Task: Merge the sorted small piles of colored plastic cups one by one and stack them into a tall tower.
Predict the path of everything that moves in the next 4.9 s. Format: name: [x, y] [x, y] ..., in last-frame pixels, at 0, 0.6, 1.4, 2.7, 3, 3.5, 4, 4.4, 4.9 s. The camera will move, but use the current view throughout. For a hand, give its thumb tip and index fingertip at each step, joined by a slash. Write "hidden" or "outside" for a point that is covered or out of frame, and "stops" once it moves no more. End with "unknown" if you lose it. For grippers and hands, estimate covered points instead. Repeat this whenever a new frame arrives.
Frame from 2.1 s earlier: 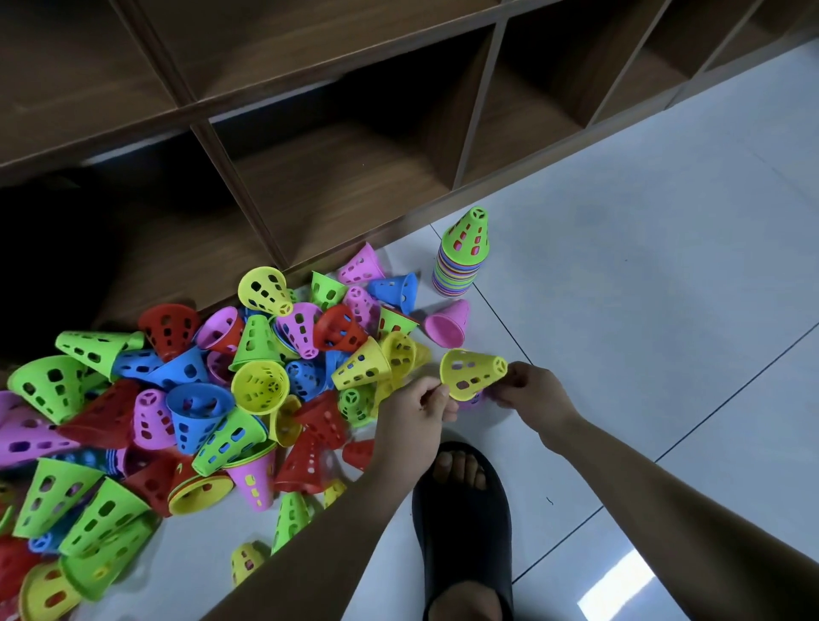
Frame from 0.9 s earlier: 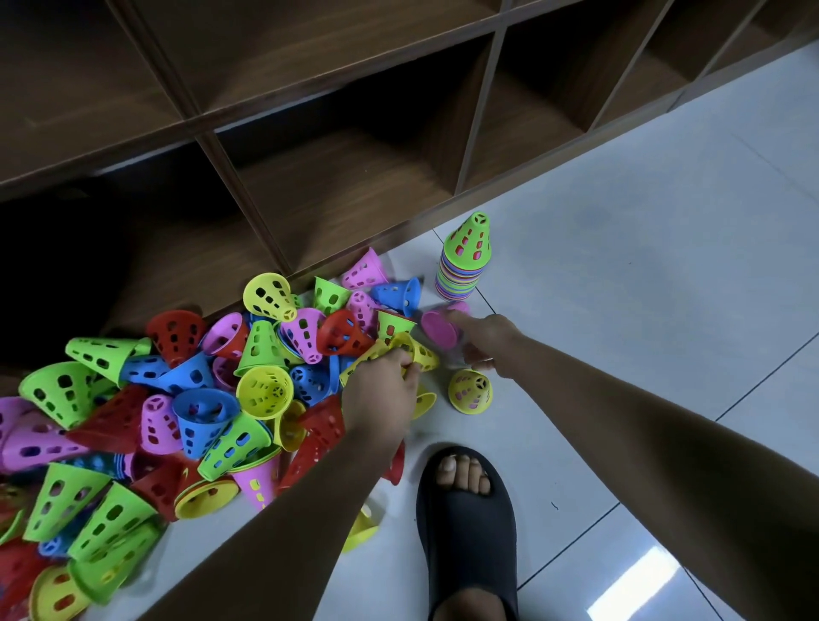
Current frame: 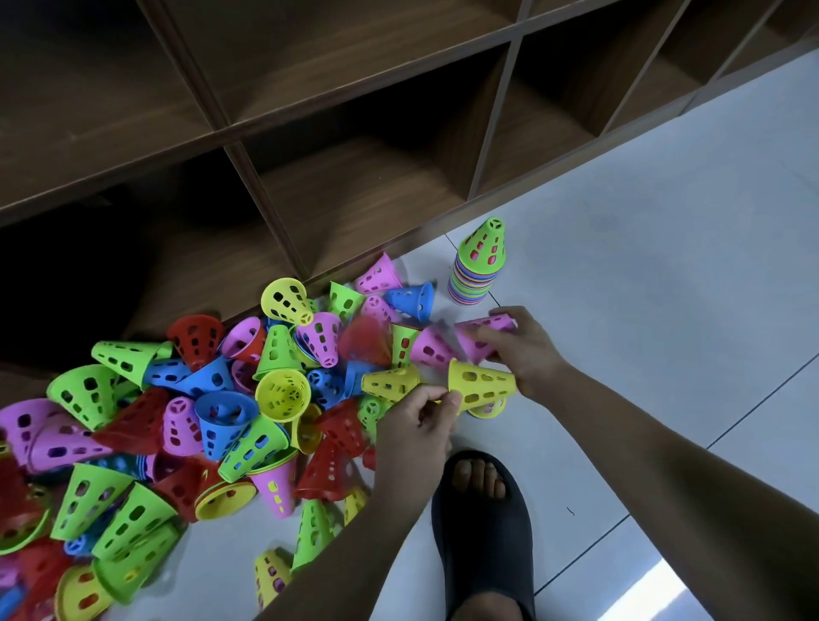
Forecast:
pink perforated cup: [484, 335] [543, 361] [481, 403] hidden hidden hidden hidden hidden hidden
pink perforated cup: [431, 347] [431, 347] [439, 368] [486, 397] [486, 397] [486, 397] [486, 397] hidden hidden
yellow perforated cup: [390, 383] [390, 383] [390, 383] [390, 383] [390, 383] [410, 403] [404, 371] [483, 383] [479, 394]
yellow perforated cup: hidden [436, 399] [436, 399] [436, 399] [436, 399] [438, 397] [471, 371] hidden hidden
left hand: [454, 394]/[459, 405] [467, 394]/[478, 403] [404, 392]/[384, 366] [425, 425]/[397, 382] [424, 423]/[404, 373] [422, 423]/[398, 379] [420, 388]/[397, 351] [488, 406]/[473, 347] [431, 422]/[413, 400]
right hand: [467, 335]/[486, 321] [533, 354]/[552, 330] [451, 360]/[436, 341] [518, 390]/[510, 389] [510, 420]/[512, 427] [438, 401]/[442, 426] [501, 377]/[493, 403] [510, 394]/[507, 413] [518, 357]/[514, 364]

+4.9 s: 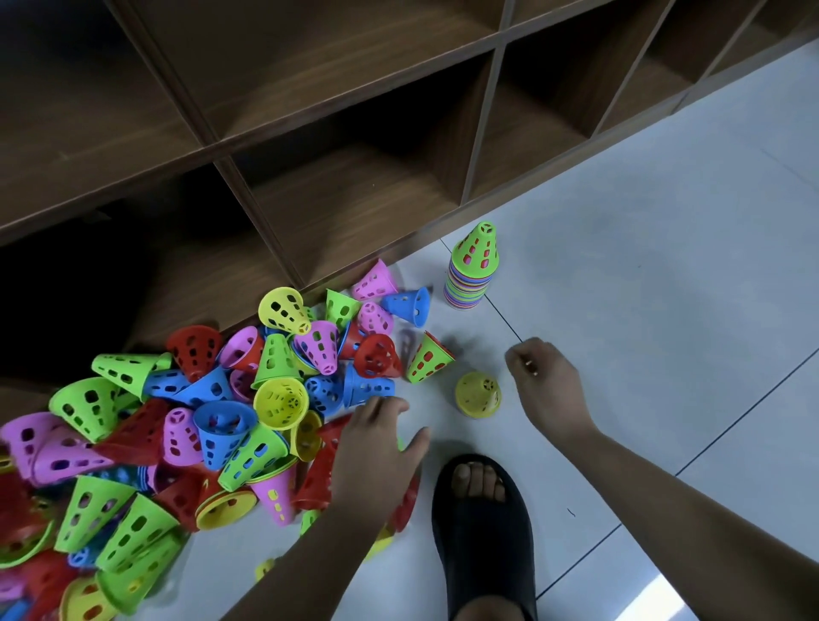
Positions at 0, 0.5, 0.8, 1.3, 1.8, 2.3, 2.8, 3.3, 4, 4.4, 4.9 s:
green cup with red inside: [427, 357] [405, 360] [401, 346] [454, 379] hidden hidden hidden hidden hidden hidden hidden
green perforated cup: [380, 449] [378, 447] [385, 447] [405, 404] [462, 388] [450, 390] stops
red perforated cup: [407, 502] [407, 502] [407, 502] [407, 502] [407, 502] [379, 504] [357, 505] [374, 471] [448, 349] stops
yellow perforated cup: [380, 543] [380, 543] [380, 543] [380, 543] [380, 543] [380, 543] [380, 543] [357, 546] [358, 542] [358, 541] [329, 483]
left hand: [428, 426]/[409, 405] [405, 443]/[372, 423] [402, 449]/[384, 426] [413, 404]/[398, 382] [469, 401]/[457, 374] [432, 418]/[423, 390] [378, 523]/[363, 495] [385, 526]/[356, 494] [398, 555]/[376, 513] [369, 538]/[366, 511] [350, 460]/[330, 442]
right hand: [513, 360]/[509, 366] [434, 343]/[434, 346] [455, 334]/[451, 345] [511, 369]/[509, 387] [492, 416]/[488, 415] [489, 429]/[486, 433] [385, 484]/[413, 486] [417, 450]/[428, 469] [481, 398]/[480, 406] [441, 439]/[442, 453] [372, 425]/[365, 413]

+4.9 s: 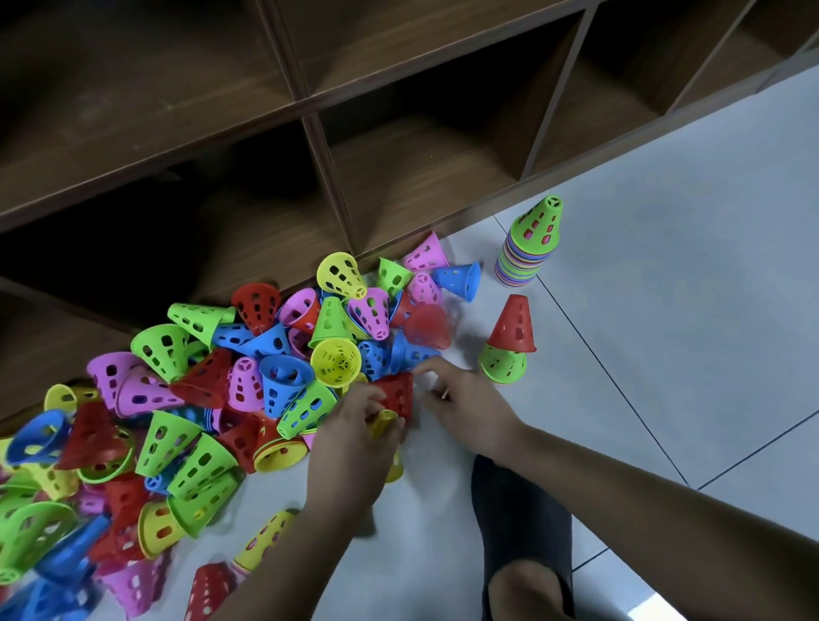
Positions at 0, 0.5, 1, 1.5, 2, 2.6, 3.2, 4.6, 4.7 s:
red perforated cup: [513, 325] [513, 325] [513, 325] [513, 325] [513, 325] [530, 298] [526, 333] hidden hidden
yellow perforated cup: [386, 438] [391, 427] [481, 354] [512, 335] [505, 358] [505, 358] hidden hidden hidden
red perforated cup: [397, 394] [408, 396] [511, 347] [513, 366] hidden hidden hidden hidden hidden
red perforated cup: [427, 327] [427, 327] [427, 327] [427, 327] [440, 320] [446, 321] [494, 296] [459, 342] [459, 342]
left hand: [402, 421]/[384, 401] [402, 400]/[385, 385] [478, 334]/[463, 319] [514, 318]/[497, 306] [454, 346]/[443, 324] [443, 328]/[439, 329] [466, 313]/[472, 319] [428, 349]/[426, 339] [422, 354]/[421, 332]
right hand: [423, 390]/[417, 378] [420, 382]/[423, 393] [539, 353]/[532, 378] [538, 370]/[528, 383] [527, 302]/[536, 317] [505, 301]/[516, 319] [501, 376]/[515, 336] [497, 312]/[487, 296] [479, 297]/[470, 284]

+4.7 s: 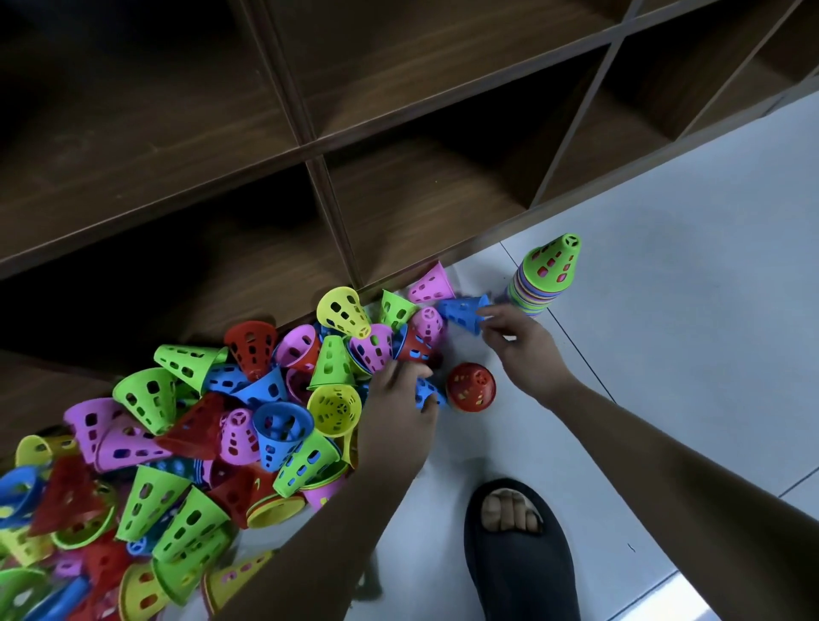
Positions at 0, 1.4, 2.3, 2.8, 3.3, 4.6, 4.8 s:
blue perforated cup: [463, 312] [484, 388] hidden hidden hidden hidden hidden
blue perforated cup: [429, 393] [454, 357] [470, 387] [470, 387] [470, 387] hidden hidden
pink perforated cup: [426, 327] [426, 327] [433, 321] [439, 325] [445, 317] [480, 390] [480, 390]
pink perforated cup: [371, 348] [371, 348] [397, 358] [399, 362] [402, 373] [453, 353] [467, 355]
left hand: [429, 398]/[428, 374] [462, 373]/[433, 345] [407, 378]/[395, 338] [396, 392]/[390, 348] [394, 377]/[391, 367] [431, 375]/[437, 378] [436, 374]/[447, 381]
right hand: [489, 335]/[479, 321] [508, 376]/[499, 371] [446, 330]/[437, 308] [436, 334]/[431, 311] [462, 312]/[462, 295] [518, 368]/[511, 344] [511, 361]/[500, 344]

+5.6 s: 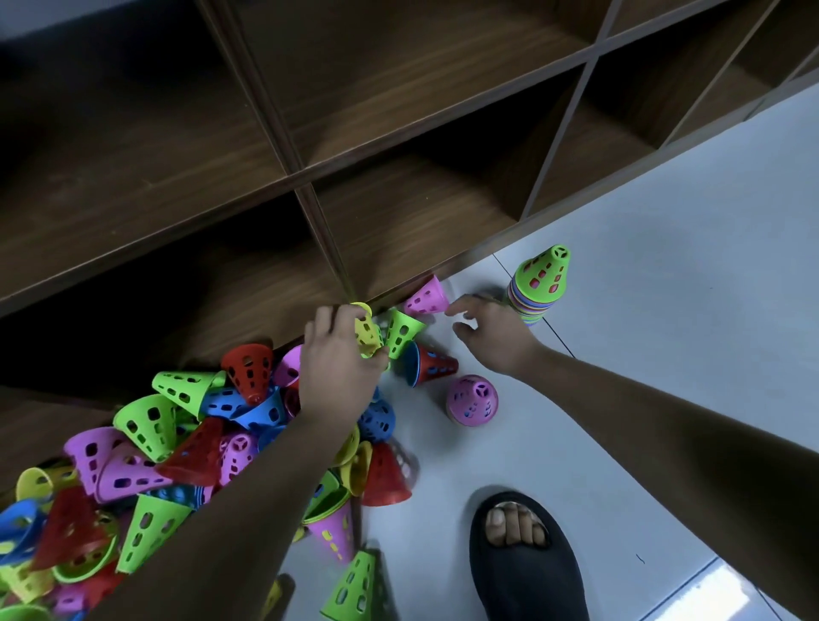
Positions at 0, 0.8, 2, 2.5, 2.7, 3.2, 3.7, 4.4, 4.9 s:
pink perforated cup: [426, 297] [438, 301] [489, 407] hidden hidden hidden hidden hidden hidden
yellow perforated cup: [365, 329] [371, 323] [479, 363] [473, 402] [473, 402] [473, 402] [473, 402] [473, 402] hidden
red cup with blue inside: [429, 365] [429, 365] [429, 365] [429, 365] [429, 365] [408, 379] [451, 362] [476, 385] hidden
blue perforated cup: [376, 419] [376, 419] [376, 419] [376, 419] [376, 419] [376, 419] [376, 419] [412, 377] [462, 390]
left hand: [386, 351]/[363, 316] [395, 353]/[359, 316] [486, 383]/[451, 364] [460, 424]/[424, 403] [427, 469]/[405, 464] [379, 444]/[365, 410] [370, 440]/[368, 410] [399, 387]/[383, 372] [442, 404]/[428, 382]
right hand: [462, 329]/[451, 317] [461, 307]/[455, 306] [513, 376]/[500, 373] [507, 357]/[496, 358] [459, 355]/[453, 352] [432, 359]/[414, 352] [462, 345]/[458, 341] [512, 365]/[502, 368] [508, 394]/[501, 398]

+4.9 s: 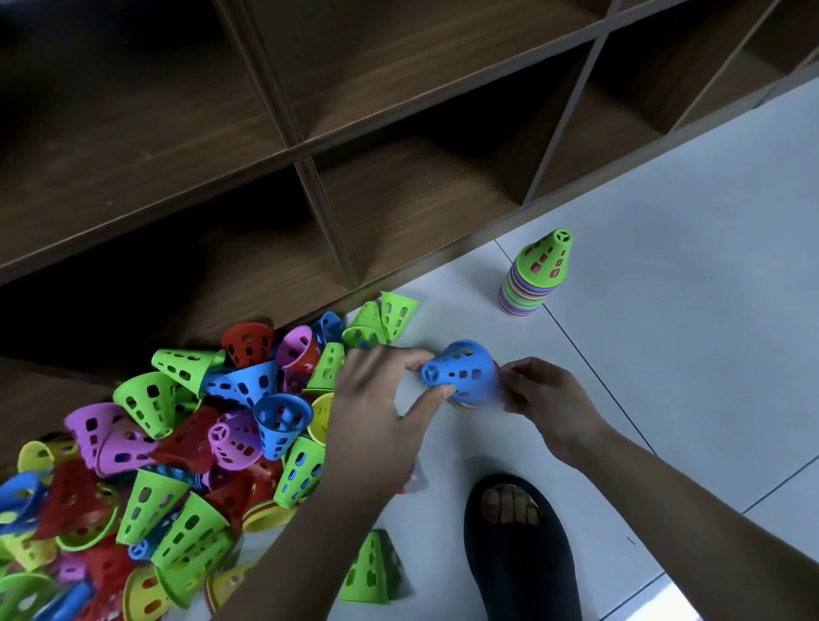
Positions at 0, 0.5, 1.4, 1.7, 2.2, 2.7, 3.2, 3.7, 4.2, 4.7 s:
blue perforated cup: [461, 371] [470, 377] [471, 361] [468, 308] [450, 297] [450, 297] [450, 297] hidden hidden hidden
green perforated cup: [397, 314] [397, 314] [397, 314] [397, 314] [397, 314] [396, 349] [456, 272] [477, 286] hidden hidden
red perforated cup: [388, 455] [388, 455] [388, 455] [388, 455] [384, 469] [380, 479] [396, 380] [461, 239] [468, 286] [468, 286]
short stack of multicolored cups: [468, 394] [468, 394] [470, 369] [467, 317] [464, 298] stops
left hand: [440, 384]/[426, 362] [427, 438]/[405, 404] [405, 449]/[396, 434] [400, 461]/[393, 442] [415, 503]/[394, 465] [410, 494]/[382, 440] [424, 407]/[390, 358] [486, 272]/[444, 220] [461, 329]/[438, 283] [344, 449]/[333, 413]
right hand: [506, 378]/[499, 382] [493, 421]/[490, 401] [476, 406]/[484, 372] [471, 355]/[486, 326] [417, 337]/[417, 308] [419, 342]/[424, 348] [486, 297]/[476, 299] [487, 307]/[480, 303] [468, 348]/[463, 351] [380, 467]/[388, 467]

